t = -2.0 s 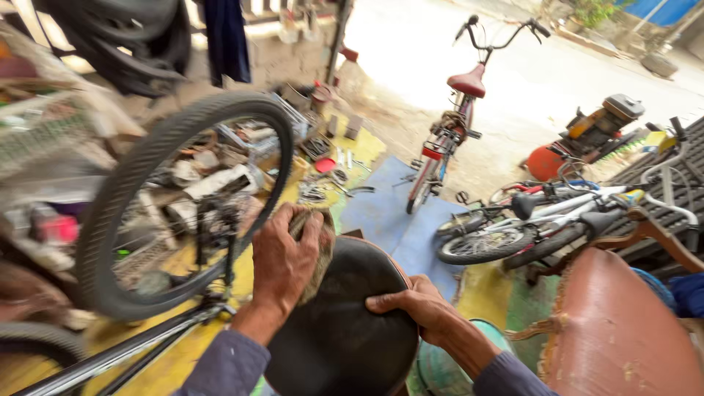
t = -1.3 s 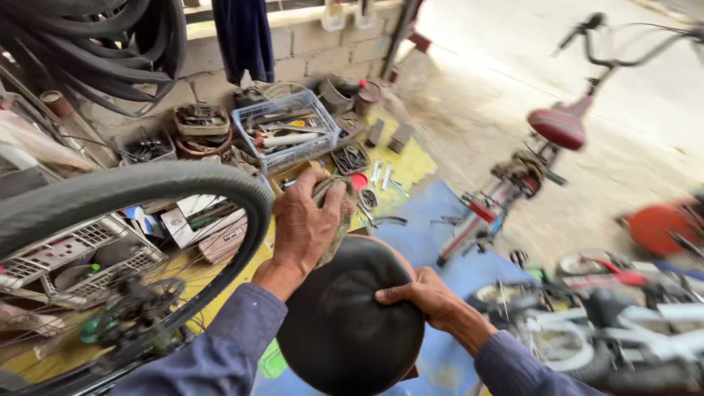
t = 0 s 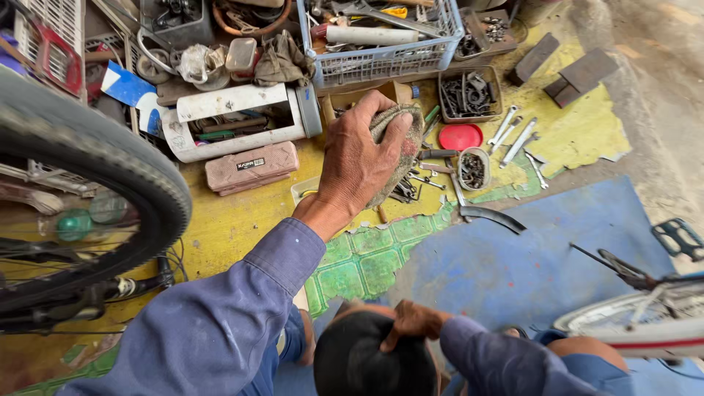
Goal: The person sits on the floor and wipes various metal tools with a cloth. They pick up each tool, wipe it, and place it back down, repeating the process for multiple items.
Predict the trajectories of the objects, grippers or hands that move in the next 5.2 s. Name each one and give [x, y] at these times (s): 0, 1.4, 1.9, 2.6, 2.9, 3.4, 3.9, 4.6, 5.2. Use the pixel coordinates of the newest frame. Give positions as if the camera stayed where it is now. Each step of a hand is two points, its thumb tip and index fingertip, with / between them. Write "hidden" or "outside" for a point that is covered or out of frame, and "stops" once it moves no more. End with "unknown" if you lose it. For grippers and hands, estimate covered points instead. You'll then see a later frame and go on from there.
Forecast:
round black padded stool: [372, 356] [373, 329] hidden hidden hidden hidden hidden hidden hidden
dirty olive cloth: [405, 143] [369, 138] [373, 134] [428, 183] [426, 196] [426, 235] [434, 224] [431, 215] [427, 221]
left hand: [409, 114]/[395, 117] [373, 130]/[362, 119] [379, 122]/[374, 116] [440, 159]/[429, 153] [437, 178]/[429, 168] [446, 223]/[445, 207] [454, 211]/[455, 198] [452, 201]/[445, 184] [451, 209]/[448, 192]
right hand: [386, 348]/[395, 335] [392, 316]/[385, 294] [392, 315]/[394, 303] [445, 188]/[450, 176] [494, 200]/[498, 183] [546, 224]/[528, 211] [542, 240]/[548, 237] [563, 285]/[584, 292] [579, 289]/[601, 274]

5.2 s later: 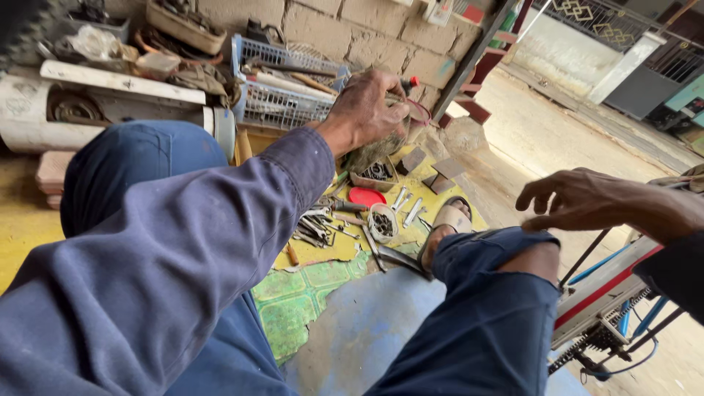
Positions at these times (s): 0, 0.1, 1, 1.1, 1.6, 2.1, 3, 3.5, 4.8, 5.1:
dirty olive cloth: [380, 143] [369, 139] [377, 74] [377, 79] [402, 90] [366, 116] [339, 177] [333, 182] [345, 201] [349, 200]
left hand: [410, 106]/[404, 98] [400, 105]/[394, 97] [394, 38]/[391, 39] [389, 44]/[381, 37] [403, 51]/[397, 49] [370, 93]/[369, 87] [332, 175]/[325, 167] [324, 180]/[326, 180] [305, 218]/[323, 218] [307, 215]/[322, 214]
right hand: [522, 223]/[531, 218] [532, 226]/[534, 215] [410, 60]/[391, 77] [410, 61]/[393, 76] [411, 61]/[419, 60] [373, 100]/[374, 90] [338, 166]/[340, 157] [345, 158]/[337, 163] [357, 180]/[353, 185] [359, 182]/[354, 187]

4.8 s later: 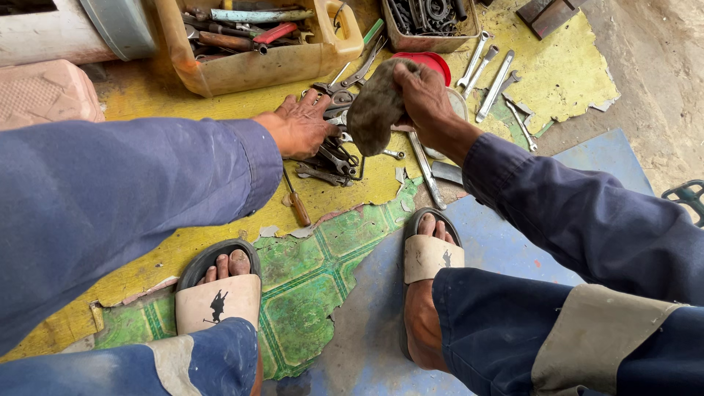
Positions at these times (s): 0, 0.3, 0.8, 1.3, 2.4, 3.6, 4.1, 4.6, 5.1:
dirty olive cloth: [376, 108] [383, 107] [353, 81] [406, 47] [339, 93] [347, 87] [360, 56] [387, 60] [358, 67]
thin dark metal screwdriver: hidden hidden hidden hidden [300, 25] [318, 32] [321, 62] [341, 94] [335, 88]
left hand: [310, 142]/[340, 134] [312, 142]/[337, 134] [346, 84]/[347, 86] [350, 109]/[346, 109] [328, 40]/[317, 62] [311, 18]/[312, 22] [319, 43]/[336, 42] [341, 82]/[358, 84] [348, 89]/[349, 78]
right hand: [399, 65]/[390, 71] [402, 69]/[394, 76] [361, 68]/[357, 67] [425, 14]/[424, 18] [334, 70]/[325, 70] [349, 60]/[337, 62] [372, 21]/[355, 34] [388, 13]/[373, 25] [372, 38]/[347, 52]

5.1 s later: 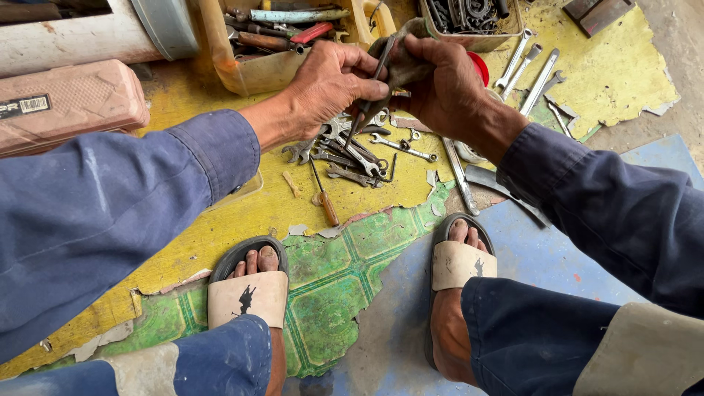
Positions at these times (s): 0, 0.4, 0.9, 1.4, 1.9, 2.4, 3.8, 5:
dirty olive cloth: [396, 66] [403, 65] [385, 81] [390, 96] [383, 107] [393, 101] [370, 106] [376, 74]
thin dark metal screwdriver: [372, 88] [371, 97] [349, 83] [285, 101] [198, 160] [219, 176] hidden hidden
wooden-handled screwdriver: [323, 197] [323, 197] [323, 197] [323, 197] [323, 197] [323, 197] hidden [365, 100]
left hand: [384, 89]/[386, 78] [387, 97]/[386, 90] [358, 75]/[354, 75] [283, 92]/[273, 88] [186, 160]/[184, 155] [264, 153]/[242, 158] [350, 116]/[349, 114] [367, 91]/[360, 94]
right hand: [412, 36]/[386, 51] [391, 57]/[385, 57] [404, 38]/[383, 52] [394, 63]/[386, 82] [402, 88]/[395, 87] [401, 85]/[411, 86] [369, 97]/[359, 96] [384, 59]/[380, 65]

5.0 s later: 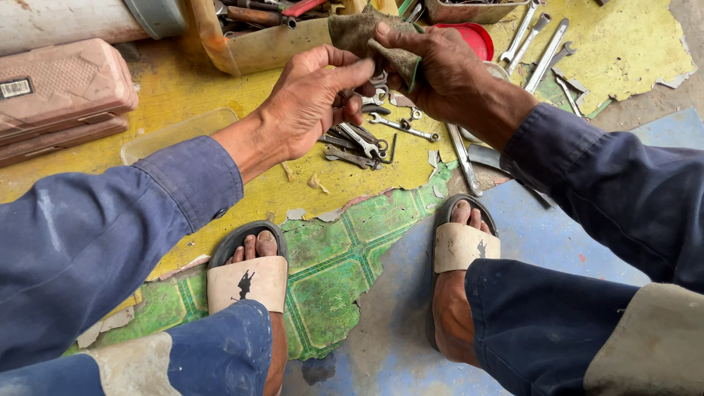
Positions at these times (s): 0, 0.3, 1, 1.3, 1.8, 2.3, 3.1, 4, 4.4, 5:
dirty olive cloth: [374, 46] [390, 29] [382, 42] [363, 51] [374, 92] [379, 77] [382, 57] [386, 78] [395, 77] [399, 71]
wooden-handled screwdriver: [361, 73] [362, 65] [385, 47] [374, 40] [354, 50] [335, 61] [353, 98] [201, 154] [199, 155] hidden
left hand: [364, 65]/[357, 68] [362, 67]/[358, 70] [357, 59]/[360, 69] [355, 54]/[362, 63] [365, 40]/[346, 48] [336, 25]/[339, 52] [373, 75]/[373, 95] [179, 165]/[181, 154] [177, 166]/[182, 153] [286, 130]/[260, 115]
right hand: [382, 29]/[378, 36] [407, 13]/[400, 18] [404, 15]/[388, 30] [379, 40]/[364, 47] [361, 82]/[356, 82] [378, 51]/[367, 64] [386, 34]/[375, 42] [390, 70]/[387, 62] [403, 68]/[398, 64] [406, 57]/[400, 55]

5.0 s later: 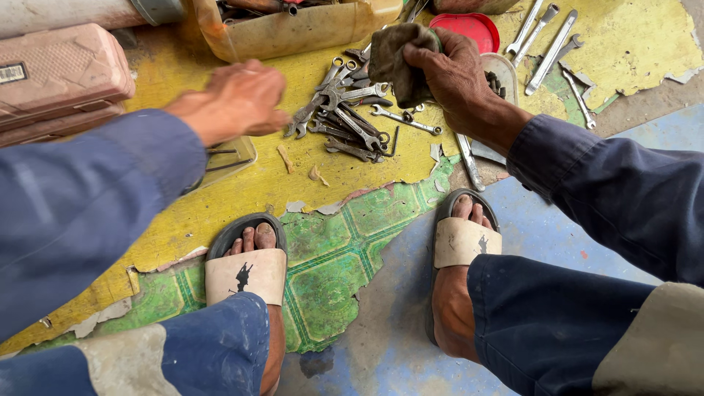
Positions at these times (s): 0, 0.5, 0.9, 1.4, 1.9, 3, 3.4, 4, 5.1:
dirty olive cloth: [400, 62] [431, 59] [414, 82] [408, 29] [435, 14] [396, 49] [375, 49] [385, 56] [419, 48]
large silver wrench: [356, 93] [356, 93] [353, 69] [396, 70] [415, 48] hidden hidden [368, 22] [381, 57]
left hand: [284, 122]/[258, 106] [321, 108]/[330, 91] [335, 101]/[332, 103] [404, 76]/[396, 96] [408, 71]/[396, 91] [390, 16]/[376, 64] [363, 25]/[362, 63] [345, 0]/[339, 16] [374, 56]/[366, 69]
right hand: [408, 48]/[401, 46] [446, 35]/[448, 36] [429, 51]/[417, 64] outside/[405, 16] outside/[436, 13] [376, 42]/[391, 69] [359, 65]/[376, 79] outside/[379, 56] [413, 17]/[404, 54]

